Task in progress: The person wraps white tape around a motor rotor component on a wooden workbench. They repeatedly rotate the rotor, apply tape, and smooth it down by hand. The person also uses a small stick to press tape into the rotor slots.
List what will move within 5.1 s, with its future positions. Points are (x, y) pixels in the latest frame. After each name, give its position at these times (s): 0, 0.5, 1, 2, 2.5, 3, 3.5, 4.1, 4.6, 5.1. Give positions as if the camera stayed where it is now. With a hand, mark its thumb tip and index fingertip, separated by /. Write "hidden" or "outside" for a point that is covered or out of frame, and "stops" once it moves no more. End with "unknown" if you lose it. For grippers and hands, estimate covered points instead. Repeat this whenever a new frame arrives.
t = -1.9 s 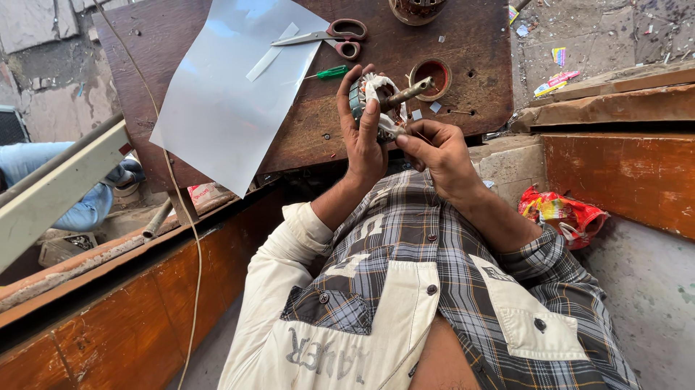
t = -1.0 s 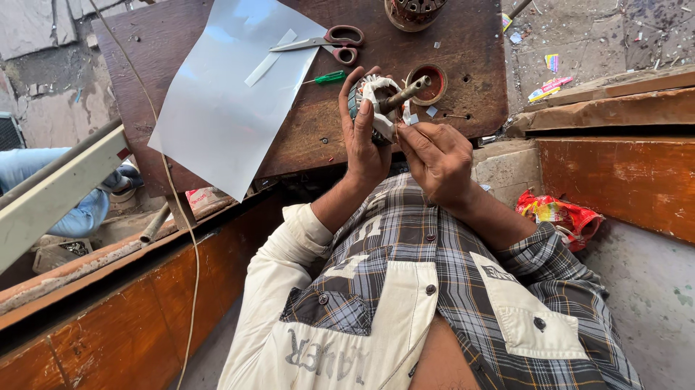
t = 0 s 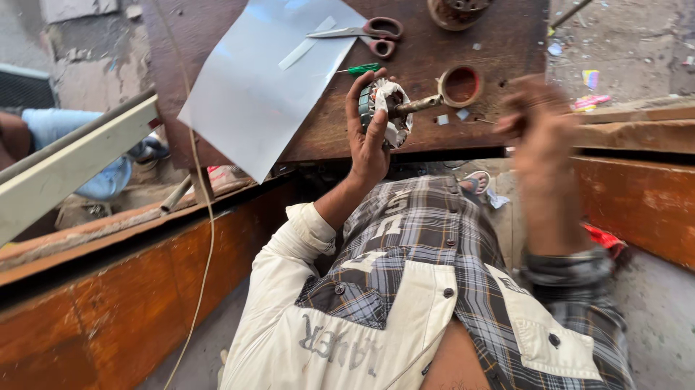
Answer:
motor rotor with shaft and white wrapping: (386, 112) (371, 133) (368, 149) (374, 125) (375, 121) (383, 124) (384, 125) (381, 123) (372, 108) (381, 107)
left hand: (380, 115)/(369, 76) (348, 111)/(374, 100) (343, 115)/(377, 125) (379, 124)/(377, 92) (379, 112)/(376, 85) (384, 117)/(386, 85) (379, 114)/(387, 87) (352, 100)/(368, 78) (347, 129)/(342, 79) (348, 111)/(360, 68)
right hand: (534, 80)/(525, 84) (411, 158)/(415, 120) (390, 160)/(378, 145) (417, 182)/(416, 178) (406, 162)/(409, 154) (446, 132)/(442, 135) (431, 147)/(426, 137) (417, 132)/(421, 127) (391, 135)/(390, 120) (409, 141)/(403, 116)

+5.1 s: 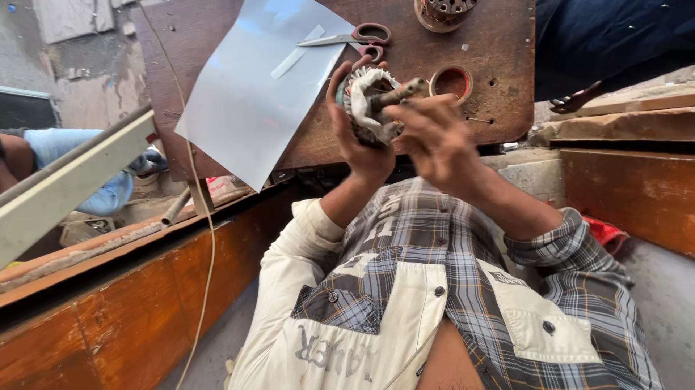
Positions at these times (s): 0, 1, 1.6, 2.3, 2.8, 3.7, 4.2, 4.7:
motor rotor with shaft and white wrapping: (370, 105) (382, 102) (384, 109) (386, 160) (394, 151) (408, 149) (406, 143) (403, 136)
left hand: (337, 110)/(347, 67) (344, 96)/(367, 61) (354, 122)/(367, 70) (369, 124)/(412, 118) (362, 131)/(413, 109) (390, 98)/(444, 116) (385, 97)/(438, 108) (382, 93)/(430, 105)
right hand: (400, 139)/(392, 113) (397, 146)/(400, 128) (392, 141)/(397, 128) (398, 157)/(392, 143) (410, 161)/(418, 140) (439, 166)/(422, 162) (431, 170)/(421, 160) (422, 166)/(424, 146)

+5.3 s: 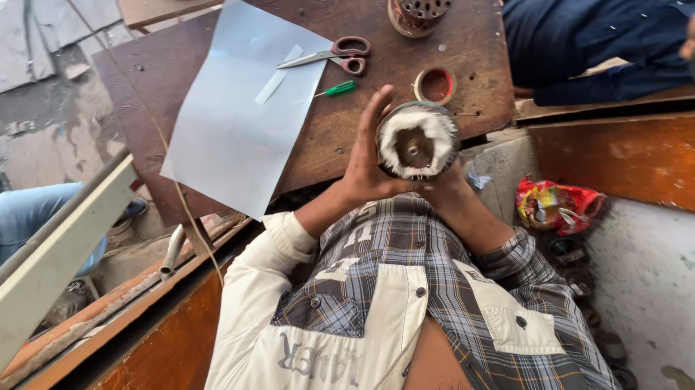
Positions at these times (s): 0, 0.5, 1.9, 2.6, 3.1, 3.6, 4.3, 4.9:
motor rotor with shaft and white wrapping: (416, 141) (405, 134) (399, 170) (412, 123) (418, 128) (425, 137) (418, 146) (419, 140)
left hand: (425, 186)/(376, 97) (425, 159)/(383, 113) (410, 192)/(404, 118) (424, 154)/(383, 97) (423, 171)/(397, 92) (427, 172)/(406, 97) (434, 167)/(395, 121) (434, 159)/(405, 123)
right hand: (394, 157)/(395, 123) (429, 132)/(439, 117) (410, 155)/(394, 142) (408, 162)/(414, 138) (421, 162)/(420, 150) (410, 169)/(423, 149) (432, 140)/(441, 123) (438, 136)/(446, 123)

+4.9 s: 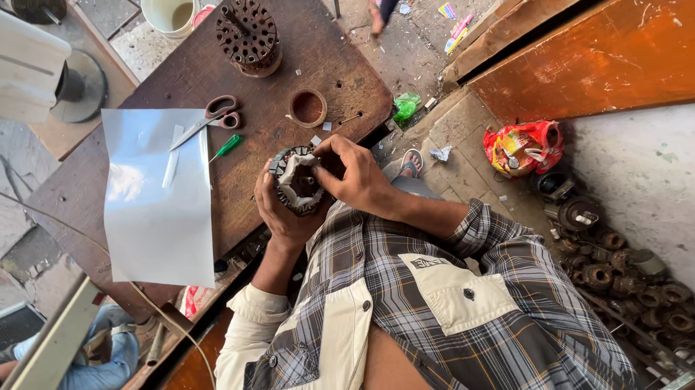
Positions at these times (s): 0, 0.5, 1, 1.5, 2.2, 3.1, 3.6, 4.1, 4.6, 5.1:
motor rotor with shaft and white wrapping: (300, 180) (305, 176) (298, 174) (288, 181) (272, 184) (279, 176) (272, 192) (273, 184) (299, 177) (279, 185)
tape roll with red core: (307, 108) (307, 108) (307, 108) (307, 108) (307, 108) (329, 119) (310, 148) (309, 152) (280, 164) (280, 164)
left hand: (331, 186)/(270, 176) (336, 183)/(280, 171) (328, 193)/(265, 160) (312, 208)/(271, 158) (241, 188)/(284, 181) (305, 181)/(253, 166) (300, 198)/(240, 187) (300, 193)/(243, 177) (317, 201)/(275, 153) (236, 213)/(274, 149)
right hand: (315, 169)/(318, 154) (323, 165)/(327, 154) (320, 183)/(319, 164) (318, 199)/(299, 192) (340, 148)/(345, 142) (325, 131)/(348, 89) (314, 168)/(308, 124) (301, 171)/(310, 162) (302, 160)/(307, 155) (293, 173)/(296, 166)

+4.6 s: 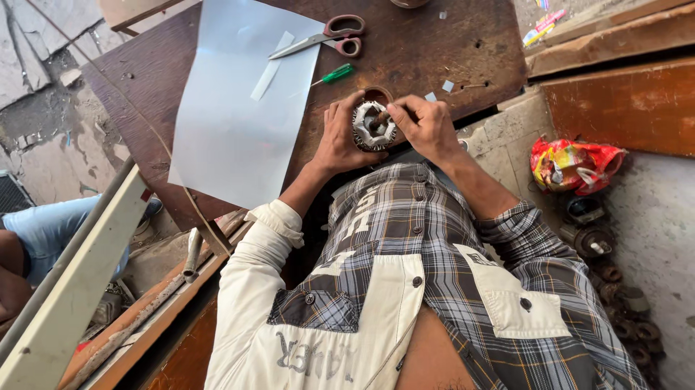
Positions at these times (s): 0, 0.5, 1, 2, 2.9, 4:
motor rotor with shaft and white wrapping: (375, 126) (365, 130) (365, 137) (365, 143) (335, 109) (343, 105)
left hand: (381, 157)/(360, 91) (317, 144)/(368, 87) (330, 113)/(373, 101) (348, 115)/(375, 116) (344, 131)/(334, 122) (349, 112)/(339, 103)
right hand: (388, 109)/(391, 105) (393, 122)/(391, 114) (408, 146)/(409, 136) (398, 159)/(395, 134) (338, 97)/(336, 93) (366, 157)/(358, 144)

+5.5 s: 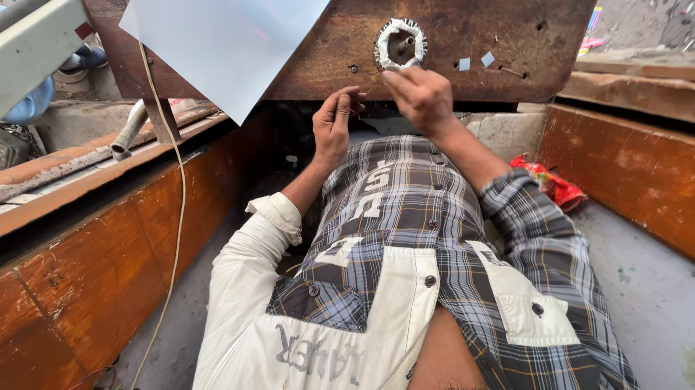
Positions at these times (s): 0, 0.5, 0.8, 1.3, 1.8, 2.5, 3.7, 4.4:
motor rotor with shaft and white wrapping: (400, 47) (405, 46) (405, 48) (392, 54) (407, 47) (410, 42) (400, 19) (402, 26)
left hand: (345, 98)/(356, 88) (373, 103)/(376, 96) (392, 75)/(384, 50) (423, 109)/(428, 99) (400, 57)/(387, 37) (391, 44)/(392, 45) (398, 54)/(402, 42) (399, 53)/(401, 45)
right hand: (388, 82)/(386, 70) (427, 65)/(426, 60) (405, 64)/(404, 53) (369, 43)/(374, 39) (405, 79)/(405, 80) (455, 56)/(461, 47) (404, 52)/(410, 54) (406, 61)/(414, 39)

